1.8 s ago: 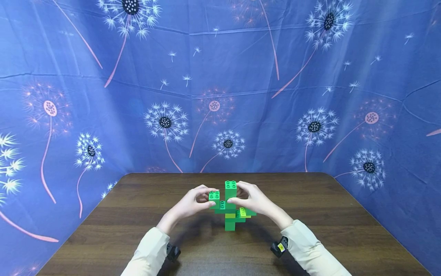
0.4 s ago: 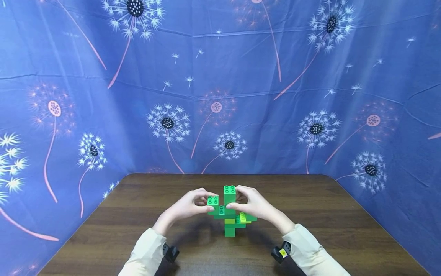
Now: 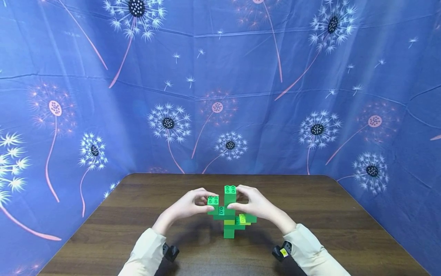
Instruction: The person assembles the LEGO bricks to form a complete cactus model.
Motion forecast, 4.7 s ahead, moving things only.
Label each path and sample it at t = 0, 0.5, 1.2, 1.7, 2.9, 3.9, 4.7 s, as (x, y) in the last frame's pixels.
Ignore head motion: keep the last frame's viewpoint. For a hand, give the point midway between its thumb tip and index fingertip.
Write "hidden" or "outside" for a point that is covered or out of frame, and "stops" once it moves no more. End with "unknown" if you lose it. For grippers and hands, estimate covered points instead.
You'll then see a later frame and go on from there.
left hand: (219, 204) (218, 200) (219, 196) (218, 195) (220, 201) (220, 206) (220, 209)
right hand: (234, 205) (241, 204) (249, 210) (248, 210) (249, 210) (249, 214) (250, 215)

